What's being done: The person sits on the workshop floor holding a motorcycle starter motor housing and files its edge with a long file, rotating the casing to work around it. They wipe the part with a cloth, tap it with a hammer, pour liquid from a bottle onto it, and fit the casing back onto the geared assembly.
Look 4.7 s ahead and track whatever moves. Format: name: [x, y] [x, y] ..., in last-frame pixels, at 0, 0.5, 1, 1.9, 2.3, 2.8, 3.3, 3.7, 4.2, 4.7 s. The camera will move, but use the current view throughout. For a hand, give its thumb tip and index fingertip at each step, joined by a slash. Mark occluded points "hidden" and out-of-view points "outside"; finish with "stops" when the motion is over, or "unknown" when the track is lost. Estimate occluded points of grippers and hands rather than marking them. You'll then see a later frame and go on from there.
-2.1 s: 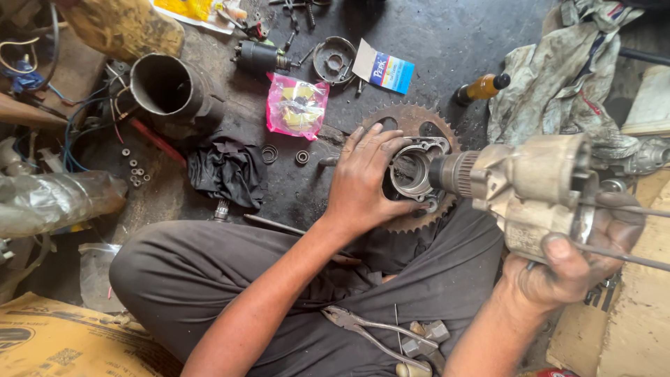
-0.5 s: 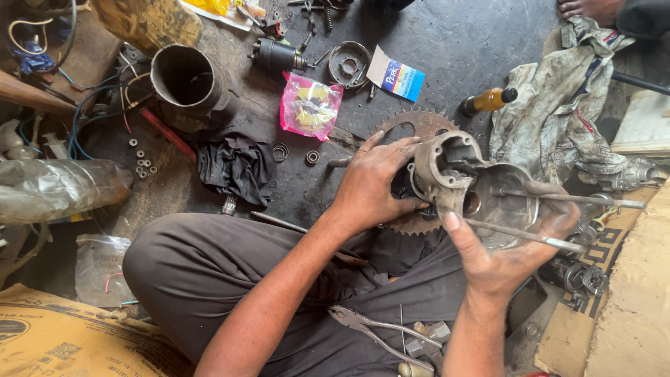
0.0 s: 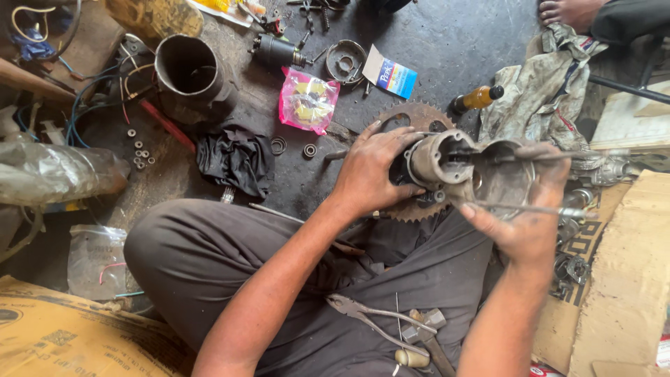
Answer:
starter motor housing with pinion gear and long bolts: [471, 173] [463, 172] [463, 207] [450, 206] [447, 215] [441, 200] [440, 225] [461, 237] [462, 267] [446, 240]
flanged metal end casing: [408, 171] [412, 174] [403, 182] [397, 182] [397, 193] [402, 169] [416, 169] [433, 173] [441, 191] [431, 172]
left hand: [419, 193]/[419, 133] [419, 201]/[413, 140] [419, 220]/[392, 169] [405, 226]/[400, 144] [406, 226]/[408, 155] [410, 215]/[408, 160] [416, 207]/[413, 168] [429, 225]/[433, 179] [435, 248]/[435, 196] [425, 243]/[417, 184]
right hand: [463, 205]/[525, 156] [451, 198]/[530, 168] [483, 248]/[514, 159] [452, 251]/[505, 179] [423, 269]/[511, 209] [465, 273]/[522, 207] [399, 284]/[508, 192] [402, 295]/[540, 206] [413, 337]/[505, 223] [419, 281]/[528, 222]

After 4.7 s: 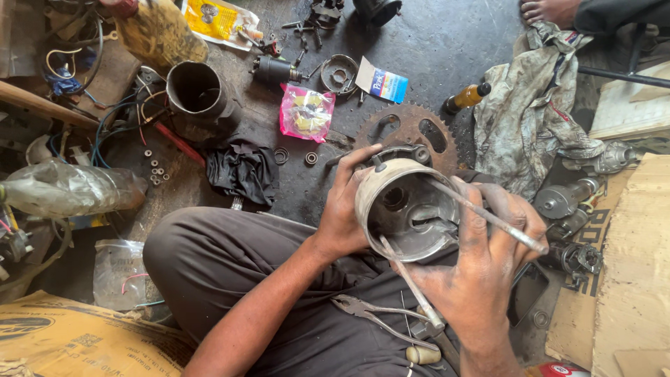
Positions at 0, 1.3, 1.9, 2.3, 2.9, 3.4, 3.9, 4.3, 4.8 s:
starter motor housing with pinion gear and long bolts: [410, 212] [465, 215] [403, 240] [431, 310] [473, 325] [452, 316] [475, 198] [493, 195] [485, 203]
flanged metal end casing: [398, 157] [387, 232] [333, 252] [441, 318] [471, 339] [455, 326] [484, 106] [511, 106] [483, 161]
left hand: [400, 221]/[385, 167] [369, 227]/[392, 179] [339, 235]/[353, 209] outside/[431, 235] outside/[447, 273] [443, 344]/[448, 273] [498, 175]/[495, 105] [515, 180]/[512, 107] [493, 202]/[488, 134]
right hand: [386, 247]/[465, 183] [473, 248]/[478, 196] [398, 272]/[412, 232] [450, 290]/[434, 246] [399, 333]/[404, 280] [414, 292]/[411, 256] [515, 263]/[489, 251] [522, 256]/[499, 245] [507, 254]/[488, 242]

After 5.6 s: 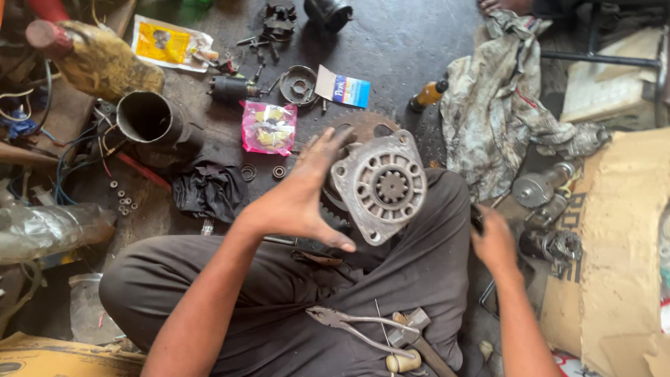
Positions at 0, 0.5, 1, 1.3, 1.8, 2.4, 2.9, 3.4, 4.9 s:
starter motor housing with pinion gear and long bolts: [377, 188] [373, 183] [375, 187] [374, 190] [371, 192] [374, 189] [373, 192] [375, 190] [327, 204]
flanged metal end casing: [383, 187] [386, 182] [388, 183] [386, 186] [382, 188] [383, 186] [379, 188] [381, 187] [367, 202]
hammer with wooden handle: [425, 348] [425, 348] [428, 348] [435, 346] [517, 246] [491, 224] [478, 223] [463, 218] [441, 328]
long flat metal file: [476, 218] [474, 173] [445, 158] [445, 158] [445, 158] [445, 158] [445, 158] hidden hidden
left hand: [352, 249]/[349, 125] [391, 224]/[390, 136] [395, 225]/[387, 134] [392, 229]/[384, 139] [389, 230]/[378, 141] [387, 229]/[377, 141] [386, 230]/[373, 141] [387, 229]/[375, 140] outside
right hand: [475, 230]/[481, 207] [474, 201]/[483, 188] [419, 354]/[436, 317] [428, 360]/[441, 330] [496, 261]/[530, 210] [466, 231]/[493, 175] [449, 228]/[472, 177] [445, 227]/[467, 174] [427, 344]/[429, 310]

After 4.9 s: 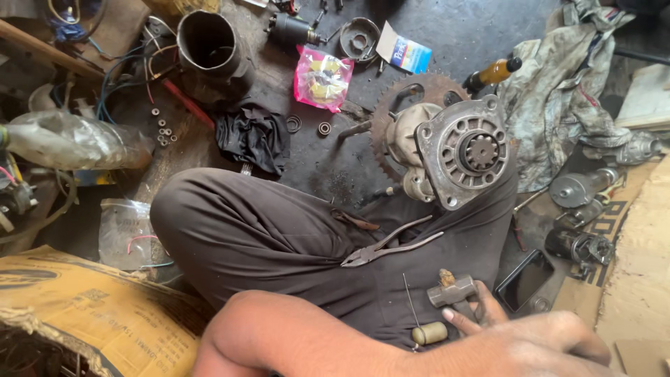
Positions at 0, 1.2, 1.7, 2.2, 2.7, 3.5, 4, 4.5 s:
starter motor housing with pinion gear and long bolts: [421, 149] [423, 151] [434, 146] [442, 130] [451, 131] [442, 146] [437, 154] [437, 154]
flanged metal end casing: [468, 152] [452, 153] [465, 150] [480, 160] [489, 166] [474, 138] [366, 185] [492, 245]
hammer with wooden handle: [463, 304] [454, 317] [454, 317] [468, 304] outside outside [473, 323] [450, 303]
left hand: outside [445, 174]/[434, 111] [456, 186]/[439, 114] [487, 184]/[482, 118] [500, 194]/[485, 123] [501, 192]/[487, 101] [323, 189]/[407, 183] [451, 243]/[509, 350]
right hand: [449, 316]/[454, 285] [435, 198]/[442, 100] [451, 175]/[482, 77] [463, 319]/[481, 295] outside outside [447, 335]/[445, 305] [543, 253]/[528, 221]

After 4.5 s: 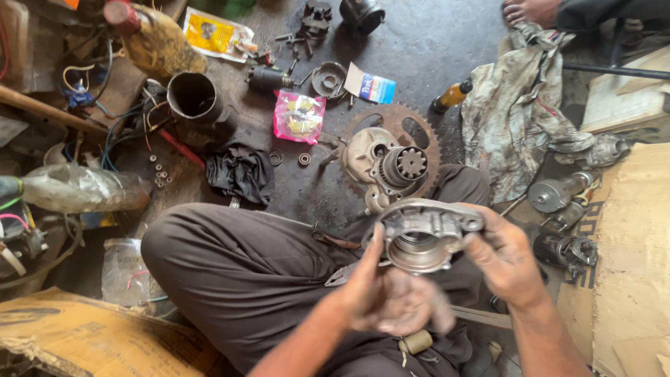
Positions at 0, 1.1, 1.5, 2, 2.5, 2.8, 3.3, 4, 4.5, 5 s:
starter motor housing with pinion gear and long bolts: [383, 165] [383, 165] [361, 157] [354, 157] [362, 158] [367, 156] [362, 156] [392, 147] [394, 138] [392, 147]
flanged metal end casing: [423, 235] [261, 158] [246, 157] [239, 154] [249, 167] [241, 168] [249, 148] [334, 141] [329, 127] [328, 133]
left hand: [375, 231]/[437, 322] [214, 138]/[272, 133] [208, 137]/[254, 131] [202, 136]/[248, 129] [187, 155]/[265, 116] [185, 161]/[271, 123] [212, 135]/[265, 124] [312, 138]/[351, 123] [305, 119]/[349, 105] [303, 123]/[346, 106]
right hand: [465, 236]/[454, 211] [460, 146]/[474, 131] [378, 184]/[362, 137] [363, 165]/[359, 142] [372, 175]/[373, 131] [383, 183]/[372, 128] [368, 183]/[365, 109] [371, 145]/[388, 120] [373, 131]/[392, 112] [379, 143]/[409, 82]

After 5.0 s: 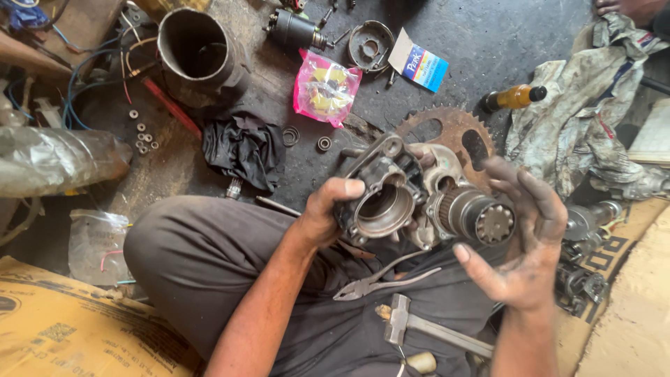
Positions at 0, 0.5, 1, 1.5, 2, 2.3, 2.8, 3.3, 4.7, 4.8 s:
starter motor housing with pinion gear and long bolts: [445, 199] [445, 199] [427, 210] [430, 218] [430, 218] [430, 218] [433, 211] [450, 204] stops
left hand: [355, 185]/[407, 154] [358, 188]/[402, 189] [356, 188]/[402, 187] [355, 189]/[397, 190] [354, 189]/[398, 190] [353, 188]/[398, 196] [352, 190]/[395, 187] [353, 187]/[396, 186] [350, 195]/[405, 169] [353, 206]/[408, 163]
right hand: [457, 245]/[520, 175] [455, 254]/[498, 202] [452, 272]/[422, 226] [445, 261]/[473, 182] [450, 252]/[478, 185] [456, 258]/[478, 190] [454, 277]/[440, 215] [427, 275]/[471, 184] [508, 130]/[538, 121] [497, 120]/[531, 107]

